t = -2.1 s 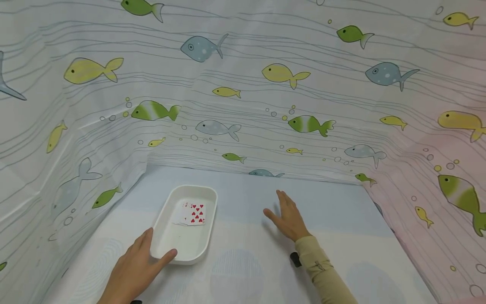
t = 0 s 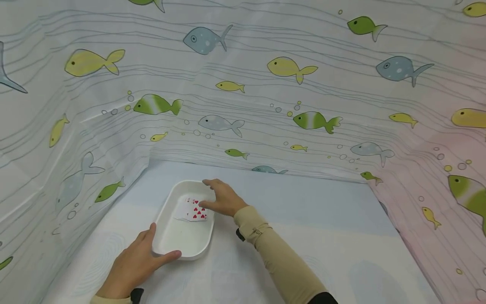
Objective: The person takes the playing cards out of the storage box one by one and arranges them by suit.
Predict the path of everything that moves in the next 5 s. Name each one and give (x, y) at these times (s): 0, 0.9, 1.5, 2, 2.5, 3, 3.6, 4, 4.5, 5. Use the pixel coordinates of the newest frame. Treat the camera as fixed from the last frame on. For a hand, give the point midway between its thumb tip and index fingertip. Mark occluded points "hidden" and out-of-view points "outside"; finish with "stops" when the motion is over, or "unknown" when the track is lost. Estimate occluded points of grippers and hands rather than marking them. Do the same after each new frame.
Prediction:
nine of hearts playing card: (199, 211) (199, 211) (198, 208) (197, 208) (195, 208) (193, 206) (196, 202) (206, 198) (221, 200) (235, 203)
right hand: (195, 193) (185, 208) (188, 209) (187, 208) (185, 207) (183, 207) (185, 203) (195, 198) (210, 200) (226, 204)

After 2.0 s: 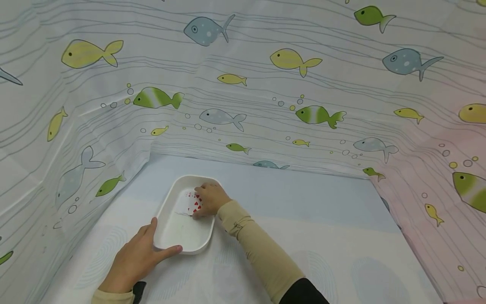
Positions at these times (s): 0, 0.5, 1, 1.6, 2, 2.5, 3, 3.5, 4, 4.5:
nine of hearts playing card: (198, 203) (196, 203) (194, 202) (197, 198) (207, 194) (223, 196) (237, 200) (242, 206) (243, 211) (244, 210)
right hand: (188, 204) (186, 202) (184, 202) (186, 198) (196, 193) (211, 196) (227, 200) (234, 206) (232, 212) (231, 208)

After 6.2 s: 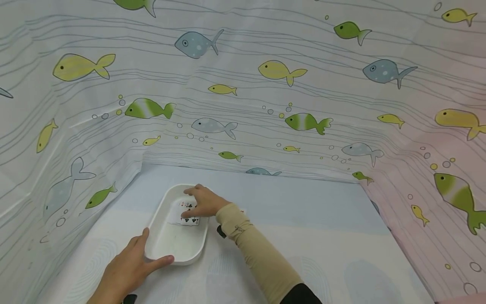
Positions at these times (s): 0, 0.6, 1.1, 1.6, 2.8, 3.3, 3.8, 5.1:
ten of clubs playing card: (191, 214) (191, 214) (191, 212) (189, 212) (187, 211) (187, 209) (188, 203) (224, 198)
right hand: (177, 204) (181, 212) (182, 213) (182, 210) (181, 210) (179, 209) (179, 202) (217, 199)

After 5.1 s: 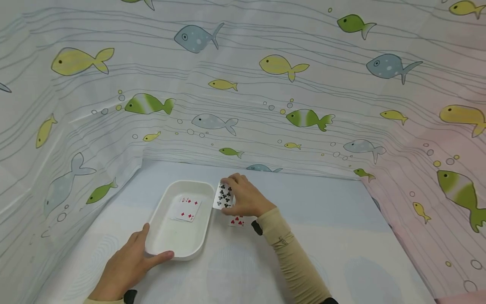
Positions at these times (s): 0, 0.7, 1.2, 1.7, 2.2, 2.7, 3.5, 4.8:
ten of clubs playing card: (224, 195) (248, 200) (256, 211) (257, 216) stops
right hand: (217, 196) (241, 201) (250, 212) (250, 218) (250, 217) (247, 202) (218, 196) (181, 190)

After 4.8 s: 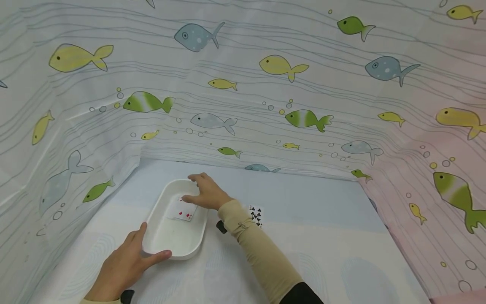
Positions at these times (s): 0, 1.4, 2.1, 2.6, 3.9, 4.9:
four of diamonds playing card: (186, 209) (186, 209) (184, 206) (183, 205) (186, 197) (221, 202)
right hand: (179, 189) (179, 208) (177, 206) (177, 204) (181, 196) (216, 200)

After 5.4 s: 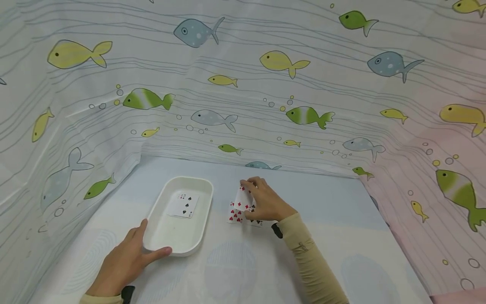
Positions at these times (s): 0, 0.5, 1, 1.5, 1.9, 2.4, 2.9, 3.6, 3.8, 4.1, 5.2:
four of diamonds playing card: (245, 198) (262, 203) (271, 213) (274, 216) stops
right hand: (238, 198) (256, 203) (265, 214) (269, 217) (269, 218) (268, 218) (257, 203) (226, 190) (219, 186) (207, 181) (183, 183)

